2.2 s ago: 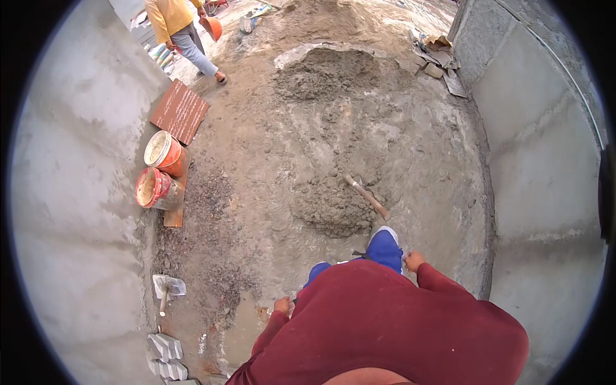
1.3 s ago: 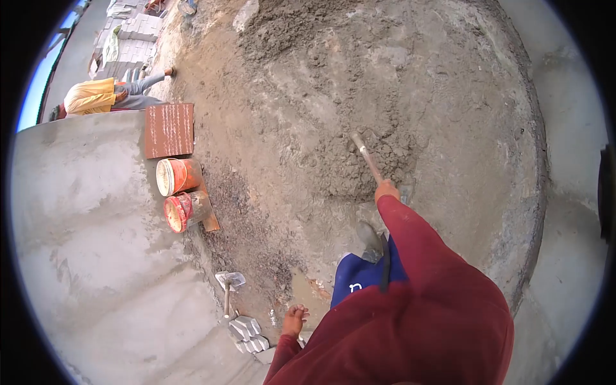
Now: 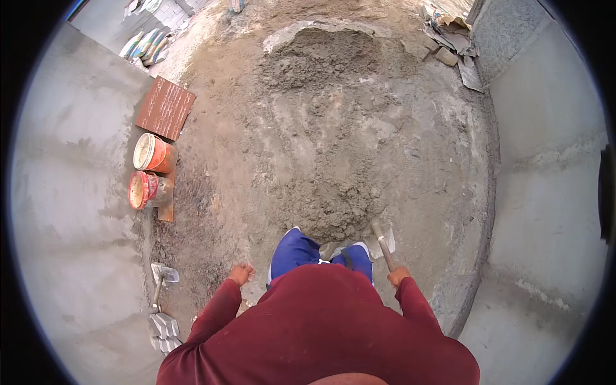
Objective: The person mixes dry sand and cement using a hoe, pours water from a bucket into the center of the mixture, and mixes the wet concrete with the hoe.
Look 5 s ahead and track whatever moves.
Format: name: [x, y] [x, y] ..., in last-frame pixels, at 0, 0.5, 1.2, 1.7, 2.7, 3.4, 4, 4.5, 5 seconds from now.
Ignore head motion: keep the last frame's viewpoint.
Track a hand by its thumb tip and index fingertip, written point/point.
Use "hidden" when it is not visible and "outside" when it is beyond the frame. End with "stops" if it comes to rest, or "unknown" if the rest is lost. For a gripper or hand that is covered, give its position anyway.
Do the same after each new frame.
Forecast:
wooden-handled hoe: [385, 250] hidden hidden [367, 39] [315, 36] [309, 39] [316, 47] outside [336, 34]
left hand: [251, 267]/[253, 267] [243, 249]/[245, 252] [280, 44]/[283, 47] [329, 27]/[327, 34] [315, 41]/[313, 42] [313, 41]/[312, 42] [319, 49]/[318, 51] outside [332, 41]/[331, 41]
right hand: [389, 276]/[393, 278] [387, 252]/[387, 254] [346, 117]/[346, 118] [374, 53]/[379, 58] [304, 47]/[307, 49] [306, 49]/[309, 52] [310, 57]/[313, 61] [334, 13]/[338, 13] [320, 45]/[323, 47]

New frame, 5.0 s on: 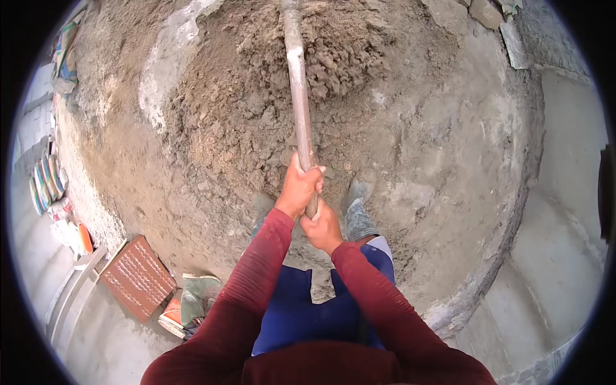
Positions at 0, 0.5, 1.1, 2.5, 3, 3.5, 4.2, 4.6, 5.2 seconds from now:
wooden-handled hoe: [299, 91] [274, 102] [212, 249] hidden [492, 300] [487, 216] [480, 209] [467, 246] hidden
left hand: [322, 171]/[314, 161] [289, 112]/[286, 109] [238, 326]/[223, 298] [328, 356]/[329, 353] [340, 368]/[340, 363] [414, 362]/[417, 357] outside/[378, 382] [407, 362]/[406, 356] [393, 363]/[393, 357]
right hand: [303, 213]/[307, 200] [280, 194]/[283, 190] [372, 312]/[379, 294] [499, 313]/[501, 312] [526, 261]/[526, 259] [502, 192]/[501, 186] [489, 153]/[490, 129] [509, 204]/[503, 188] [374, 343]/[357, 326]

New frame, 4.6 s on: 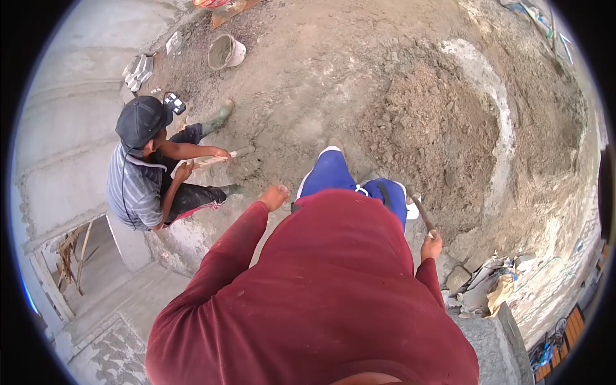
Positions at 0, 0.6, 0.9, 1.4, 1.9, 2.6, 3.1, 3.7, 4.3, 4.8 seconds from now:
left hand: [288, 194]/[287, 193] [274, 182]/[276, 182] [262, 170]/[265, 170] [273, 104]/[275, 110] [276, 24]/[257, 24] [246, 1]/[240, 10] outside unknown
right hand: [429, 235]/[433, 231] [439, 167]/[440, 161] [419, 172]/[420, 169] [405, 140]/[409, 140] [383, 52]/[381, 52] outside outside outside outside outside

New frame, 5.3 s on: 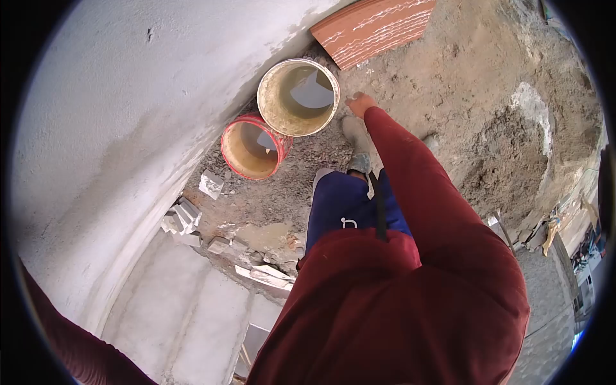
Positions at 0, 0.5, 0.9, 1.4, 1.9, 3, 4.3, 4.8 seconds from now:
white and orange bucket: [298, 97] [298, 98] [298, 99] [298, 97] [346, 117] [529, 232] [540, 218] [378, 142]

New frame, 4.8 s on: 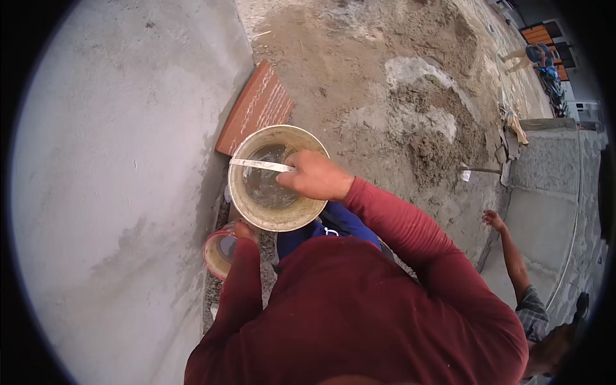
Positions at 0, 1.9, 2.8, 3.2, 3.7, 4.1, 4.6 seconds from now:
white and orange bucket: [279, 178] [251, 191] stops

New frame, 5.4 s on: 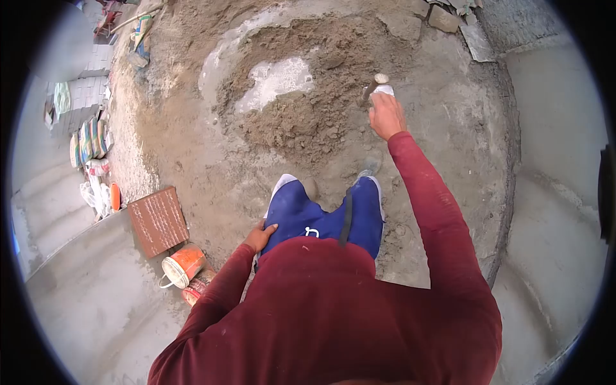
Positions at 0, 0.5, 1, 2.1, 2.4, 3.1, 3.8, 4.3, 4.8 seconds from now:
wooden-handled hoe: [372, 89] [371, 111] [297, 100] [304, 135] [307, 86] [303, 87] [270, 91] [272, 102] [269, 70]
left hand: [278, 225]/[272, 222] [257, 224]/[244, 220] [283, 96]/[277, 100] [305, 135]/[302, 136] [308, 89]/[303, 88] [309, 100]/[304, 99] [279, 103]/[276, 104] [275, 124]/[271, 120] [273, 93]/[271, 91]
right hand: [374, 112]/[374, 100] [370, 123]/[376, 123] [281, 149]/[285, 147] [306, 167]/[309, 169] [307, 136]/[312, 132] [301, 132]/[304, 130] [280, 136]/[284, 133] [273, 159]/[276, 155] [264, 109]/[268, 109]

